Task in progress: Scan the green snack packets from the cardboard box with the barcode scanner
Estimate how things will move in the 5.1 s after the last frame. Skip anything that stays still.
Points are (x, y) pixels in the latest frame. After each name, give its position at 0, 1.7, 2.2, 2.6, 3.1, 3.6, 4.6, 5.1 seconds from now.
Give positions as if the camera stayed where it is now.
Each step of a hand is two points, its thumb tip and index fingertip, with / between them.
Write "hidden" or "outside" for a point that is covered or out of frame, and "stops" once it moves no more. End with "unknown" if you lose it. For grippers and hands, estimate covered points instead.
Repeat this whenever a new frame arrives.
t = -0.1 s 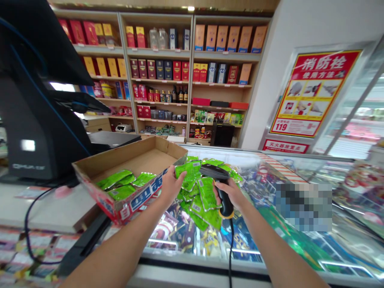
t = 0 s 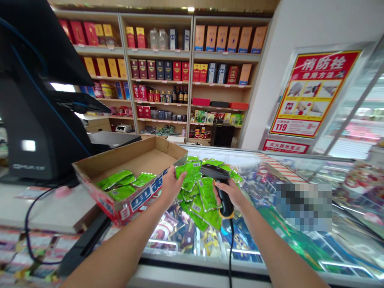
black and yellow barcode scanner: (221, 189) (226, 182) (225, 183) (223, 188) (221, 190) (225, 184) (229, 179) (228, 179)
green snack packet: hidden hidden (162, 153) (173, 167) (185, 183) (190, 178) hidden hidden
right hand: (215, 183)/(214, 187) (221, 174)/(218, 178) (220, 175)/(217, 178) (217, 183)/(215, 185) (214, 189)/(217, 195) (219, 178)/(216, 180) (226, 172)/(222, 173) (225, 172)/(222, 173)

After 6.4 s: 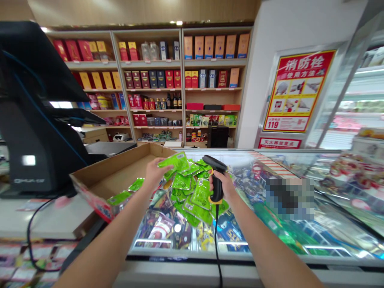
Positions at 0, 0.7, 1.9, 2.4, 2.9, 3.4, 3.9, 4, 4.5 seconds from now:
black and yellow barcode scanner: (217, 178) (212, 185) (219, 175) (218, 176) (217, 176) (216, 180) (212, 184) (212, 184) (214, 181)
green snack packet: (174, 164) (175, 173) (195, 174) hidden hidden hidden hidden hidden hidden
green snack packet: (137, 185) (137, 185) (137, 185) (135, 185) (158, 176) (182, 166) (180, 169) (180, 169) (184, 173)
left hand: (172, 164)/(166, 159) (179, 173)/(175, 169) (194, 176)/(191, 171) (148, 163)/(136, 164) unknown
right hand: (213, 171)/(210, 172) (204, 180)/(205, 185) (216, 168)/(214, 171) (215, 169)/(214, 171) (214, 170)/(212, 172) (210, 173)/(209, 175) (205, 178)/(206, 182) (205, 179)/(206, 184) (208, 175)/(207, 178)

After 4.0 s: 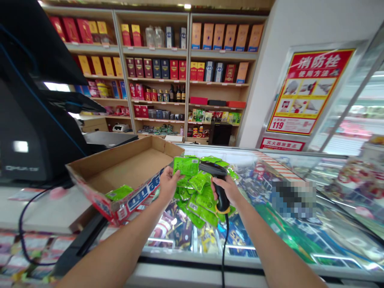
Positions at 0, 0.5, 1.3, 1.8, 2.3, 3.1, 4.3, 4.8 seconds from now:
green snack packet: (186, 166) (191, 171) (196, 192) (196, 192) (196, 192) (196, 192) hidden hidden
green snack packet: (119, 194) (119, 194) hidden hidden (149, 153) (191, 160) (193, 212) (193, 212)
left hand: (182, 170)/(174, 176) (184, 172)/(176, 177) (161, 169)/(161, 169) unknown
right hand: (212, 179)/(212, 183) (216, 174)/(213, 177) (218, 172)/(215, 174) (218, 171)/(216, 173) (218, 171)/(216, 173) (209, 183)/(208, 186) (217, 173)/(214, 175) (217, 172)/(215, 174)

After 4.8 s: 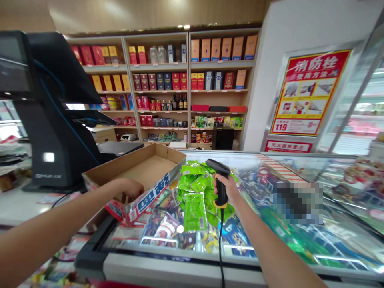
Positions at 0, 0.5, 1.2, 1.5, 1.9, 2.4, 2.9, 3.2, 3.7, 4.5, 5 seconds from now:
black and yellow barcode scanner: (220, 182) (221, 182) (220, 184) (215, 189) (212, 191) (213, 191) (215, 187) (217, 185) (219, 184) (234, 213) (234, 218)
green snack packet: (194, 212) (194, 212) (194, 212) (194, 212) (194, 212) (194, 212) (194, 212) (194, 212) (194, 212) (192, 207) (191, 204)
small pale sachet: hidden hidden (188, 168) (183, 164) (185, 166) (185, 166) (180, 165) (178, 167) (175, 178) hidden hidden
left hand: (139, 197)/(141, 194) (132, 200)/(135, 197) (187, 168)/(187, 170) (186, 171)/(186, 167) (188, 172)/(189, 169) (188, 171)/(189, 169) (180, 170)/(179, 164) (175, 171)/(175, 165) (169, 181)/(175, 178) (198, 217)/(199, 196) (195, 212)/(184, 206)
right hand: (216, 175)/(214, 177) (216, 174)/(215, 177) (214, 178)/(212, 180) (206, 185)/(206, 188) (204, 188)/(205, 192) (205, 188)/(206, 194) (209, 182)/(208, 185) (210, 180)/(209, 182) (213, 176)/(214, 180) (232, 199)/(232, 206) (228, 207)/(229, 211)

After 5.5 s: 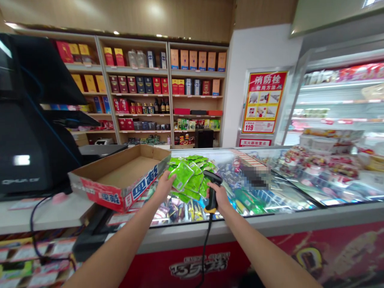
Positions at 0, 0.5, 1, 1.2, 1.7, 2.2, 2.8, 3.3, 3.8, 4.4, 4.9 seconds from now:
black and yellow barcode scanner: (212, 190) (203, 161) (197, 170) (197, 172) (202, 170) (204, 168) (202, 170) (197, 174) (196, 175) (178, 166) (183, 161)
green snack packet: (177, 172) (175, 157) (176, 161) (177, 161) (176, 161) (135, 164) (130, 176) stops
green snack packet: hidden hidden hidden hidden hidden hidden (178, 162) (174, 162) (178, 162) (141, 153) (122, 169)
right hand: (208, 182)/(209, 186) (199, 159)/(197, 161) (193, 175)/(195, 176) (194, 178)/(198, 181) (197, 168)/(196, 170) (199, 165)/(198, 167) (197, 167)/(196, 169) (192, 174)/(192, 177) (191, 176)/(193, 180) (171, 164)/(173, 167) (177, 157)/(178, 158)

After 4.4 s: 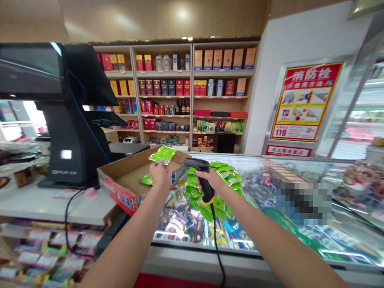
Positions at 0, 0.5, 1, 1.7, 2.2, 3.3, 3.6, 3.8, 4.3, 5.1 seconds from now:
black and yellow barcode scanner: (202, 176) (207, 170) (220, 173) (217, 174) (217, 175) (211, 172) (216, 178) (216, 178) (215, 177) (192, 171)
green snack packet: (163, 155) (144, 170) (144, 170) (144, 170) (144, 170) (144, 170) (144, 170) (144, 170) (144, 170) hidden
green snack packet: hidden hidden (197, 166) (194, 169) (194, 169) (151, 185) (151, 185) (151, 185) (151, 185) hidden
green snack packet: hidden hidden hidden hidden hidden hidden (195, 175) (194, 171) (193, 170) (155, 160)
left hand: (163, 157)/(160, 160) (186, 161)/(186, 159) (199, 172)/(193, 168) (187, 165)/(189, 166) (188, 165)/(189, 166) (191, 171)/(189, 170) (195, 179)/(189, 180) (189, 171)/(189, 172) (188, 169)/(188, 170) (148, 161)/(143, 157)
right hand: (195, 173)/(196, 175) (201, 164)/(201, 166) (212, 170)/(214, 174) (210, 176)/(212, 178) (210, 176)/(214, 183) (204, 168)/(207, 174) (209, 173)/(212, 180) (209, 174)/(212, 181) (208, 177)/(212, 183) (183, 168)/(187, 175)

